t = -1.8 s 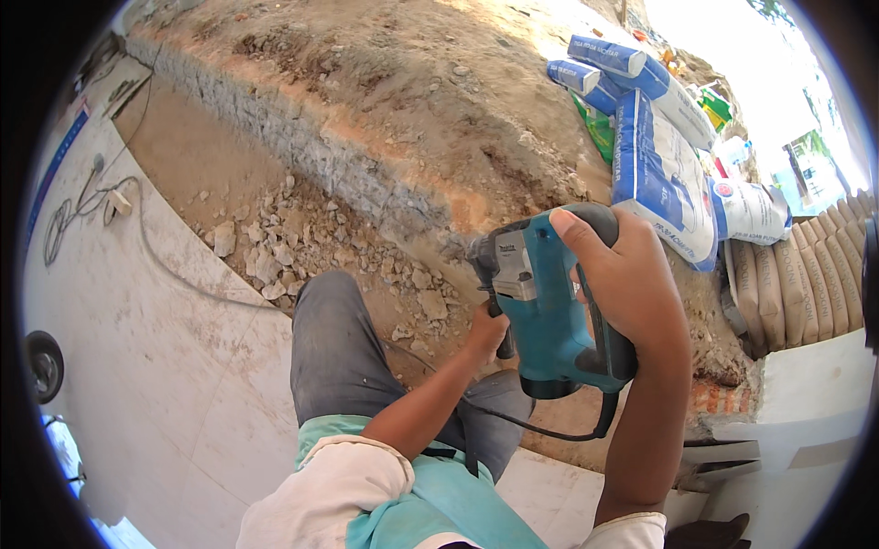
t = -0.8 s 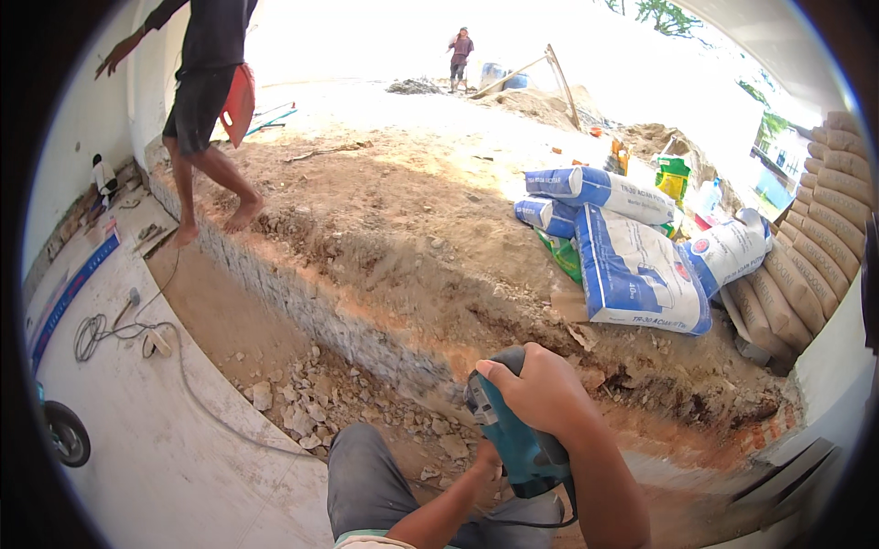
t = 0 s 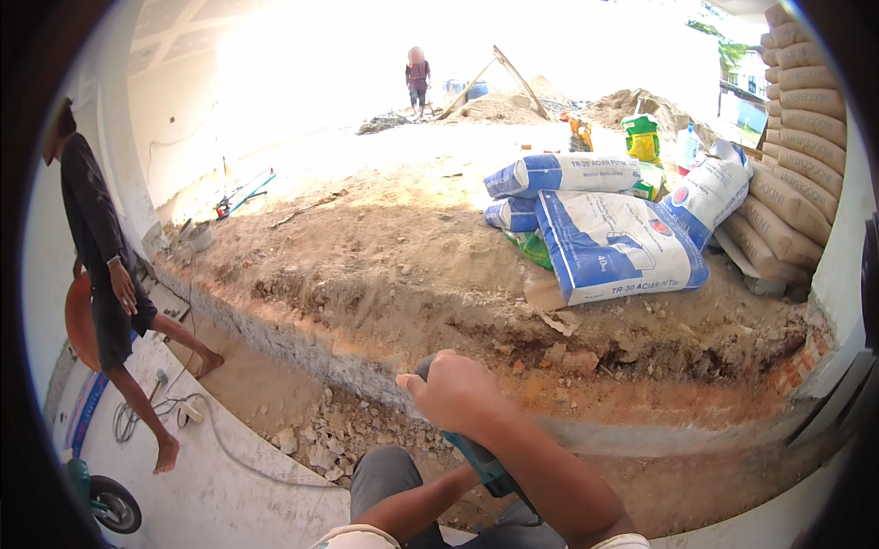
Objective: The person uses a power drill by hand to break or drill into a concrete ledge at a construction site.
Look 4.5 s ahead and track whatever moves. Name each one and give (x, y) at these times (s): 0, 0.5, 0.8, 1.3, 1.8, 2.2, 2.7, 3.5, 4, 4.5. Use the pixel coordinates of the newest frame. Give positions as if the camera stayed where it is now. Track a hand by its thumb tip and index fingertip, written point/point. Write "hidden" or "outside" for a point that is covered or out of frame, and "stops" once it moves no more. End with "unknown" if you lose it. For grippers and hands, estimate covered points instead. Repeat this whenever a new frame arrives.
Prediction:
teal corded hammer drill: (470, 436) (490, 443) (500, 424) (485, 412) (490, 412) (489, 401) (487, 401) (499, 465) (484, 463) (488, 450)
left hand: (499, 429)/(510, 428) (502, 429)/(510, 425) (511, 431)/(518, 426) (503, 423)/(509, 418) (506, 425)/(511, 421) (503, 421)/(511, 417) (504, 421)/(511, 416) (513, 458)/(515, 455) (499, 451)/(502, 461) (500, 446)/(503, 442)
right hand: (402, 381)/(442, 381) (414, 382)/(464, 379) (433, 374)/(464, 377) (423, 357)/(451, 361) (422, 354)/(456, 364) (409, 344)/(442, 356) (402, 344)/(440, 357) (450, 435)/(490, 441) (419, 427)/(453, 433) (429, 410)/(472, 408)

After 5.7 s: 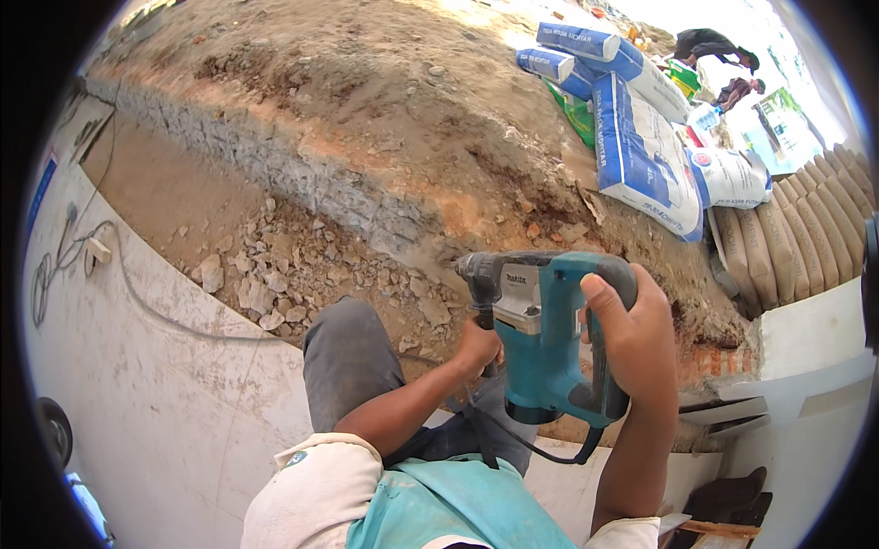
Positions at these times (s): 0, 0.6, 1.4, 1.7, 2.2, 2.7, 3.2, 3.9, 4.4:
teal corded hammer drill: (544, 329) (526, 352) (549, 354) (522, 335) (473, 283) (464, 259) (449, 271) (464, 269) (482, 287)
left hand: (501, 322)/(502, 327) (498, 333)/(491, 340) (496, 342)/(490, 350) (492, 319)/(487, 321) (494, 280)/(496, 269) (492, 265)/(489, 251) (478, 259)/(480, 251) (475, 261)/(481, 264) (482, 281)/(486, 290)
right hand: (583, 278)/(593, 292) (560, 330)/(576, 334) (612, 330)/(611, 330) (553, 326)/(567, 319) (396, 231)/(445, 220) (391, 200)/(432, 194) (366, 222)/(417, 207) (406, 217)/(443, 208) (426, 247)/(467, 240)

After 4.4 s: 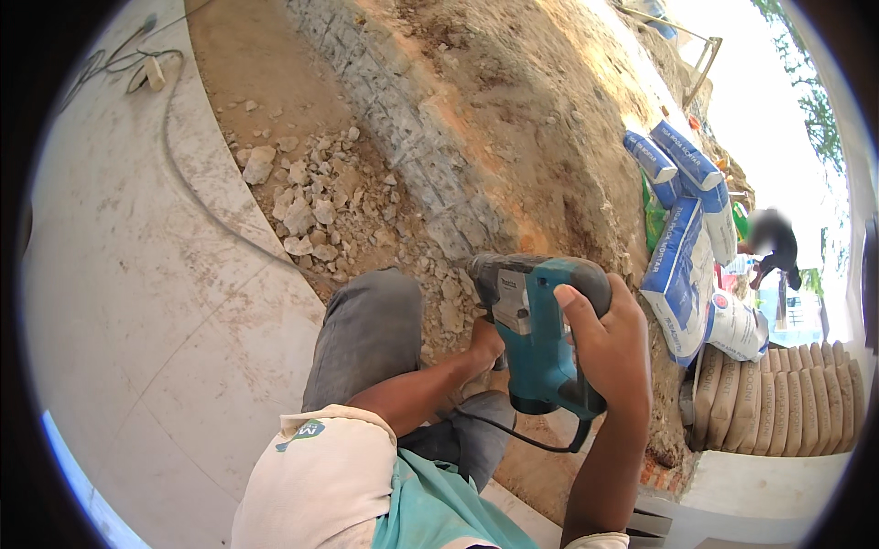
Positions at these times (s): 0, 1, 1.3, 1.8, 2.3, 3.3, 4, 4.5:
teal corded hammer drill: (536, 327) (496, 243) (474, 228) (523, 314) (526, 377) (506, 319) (520, 313) (521, 349)
left hand: (517, 315)/(513, 324) (509, 245)/(517, 243) (495, 238)/(504, 238) (509, 295)/(510, 302) (497, 339)/(494, 343) (506, 315)/(507, 316) (504, 296)/(505, 298) (494, 321)/(489, 330)
right hand: (562, 288)/(580, 295) (443, 175)/(489, 180) (405, 157)/(448, 162) (531, 287)/(554, 289) (551, 411)/(567, 408) (502, 315)/(540, 318) (549, 269)/(567, 279) (548, 348)/(562, 347)

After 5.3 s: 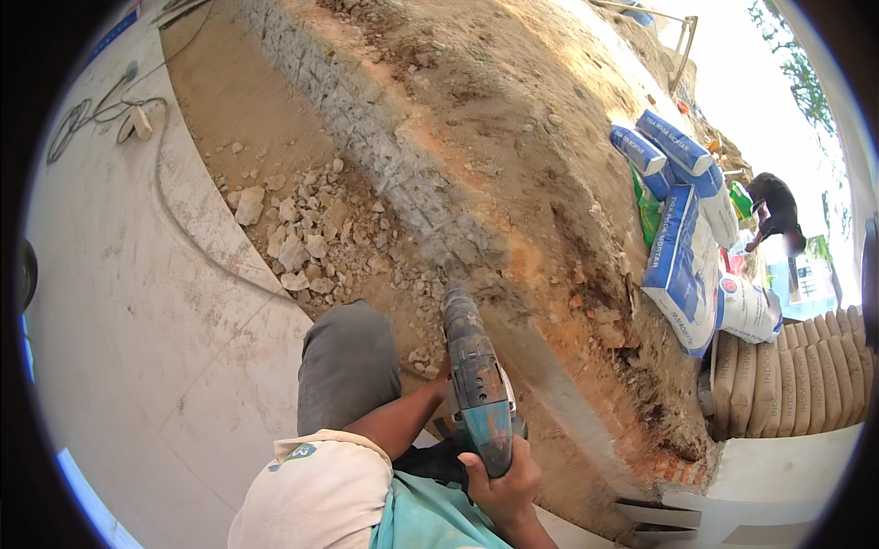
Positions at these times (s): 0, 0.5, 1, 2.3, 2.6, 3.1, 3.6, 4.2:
teal corded hammer drill: (479, 382) (503, 379) (509, 398) (495, 292) (493, 310) (551, 379) (493, 395) (481, 373)
left hand: (480, 372)/(480, 354) (474, 348)/(471, 347) (484, 358)/(480, 350) (495, 271)/(509, 270) (494, 294)/(503, 298) (522, 350)/(520, 351) (493, 375)/(493, 365) (459, 356)/(458, 347)
right hand: (456, 456)/(496, 442) (531, 413)/(543, 411) (524, 465)/(545, 447) (429, 264)/(476, 253) (455, 294)/(493, 289) (564, 409)/(584, 404) (469, 470)/(505, 447) (504, 410)/(528, 405)

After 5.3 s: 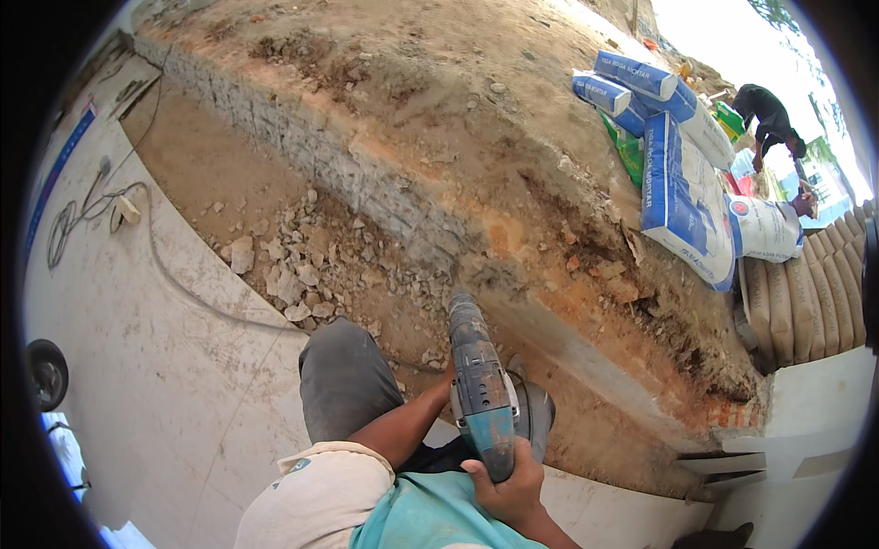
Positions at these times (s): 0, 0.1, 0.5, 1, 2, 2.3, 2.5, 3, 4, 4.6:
teal corded hammer drill: (482, 387) (469, 387) (461, 385) (470, 376) (498, 390) (491, 392) (478, 387) (494, 379) (508, 400) (500, 376)
left hand: (485, 367)/(479, 352) (484, 371)/(478, 356) (487, 376)/(480, 360) (486, 373)/(478, 359) (487, 365)/(477, 349) (477, 364)/(468, 355) (474, 367)/(470, 358) (479, 360)/(473, 348) (480, 362)/(472, 360) (467, 338)/(461, 343)
right hand: (458, 468)/(495, 444) (437, 465)/(477, 444) (422, 465)/(463, 448) (438, 443)/(480, 425) (491, 468)/(523, 449) (476, 468)/(511, 450) (458, 462)/(497, 441) (497, 439)/(522, 428) (535, 458)/(543, 443) (529, 409)/(536, 403)

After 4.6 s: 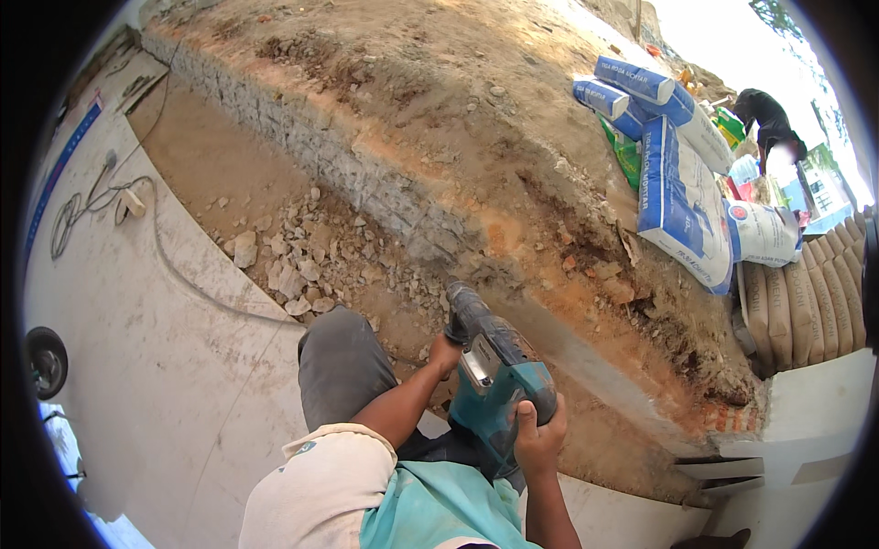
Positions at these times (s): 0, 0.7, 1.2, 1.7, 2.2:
teal corded hammer drill: (497, 373) (504, 390) (483, 369) (534, 399) (557, 423)
left hand: (466, 338)/(460, 343) (479, 351)/(466, 352) (460, 337)/(454, 337) (506, 373)/(496, 384) (529, 394)/(516, 408)
right hand: (523, 403)/(531, 399) (533, 442)/(541, 426) (493, 402)/(508, 398) (581, 390)/(583, 386) (614, 409)/(608, 410)

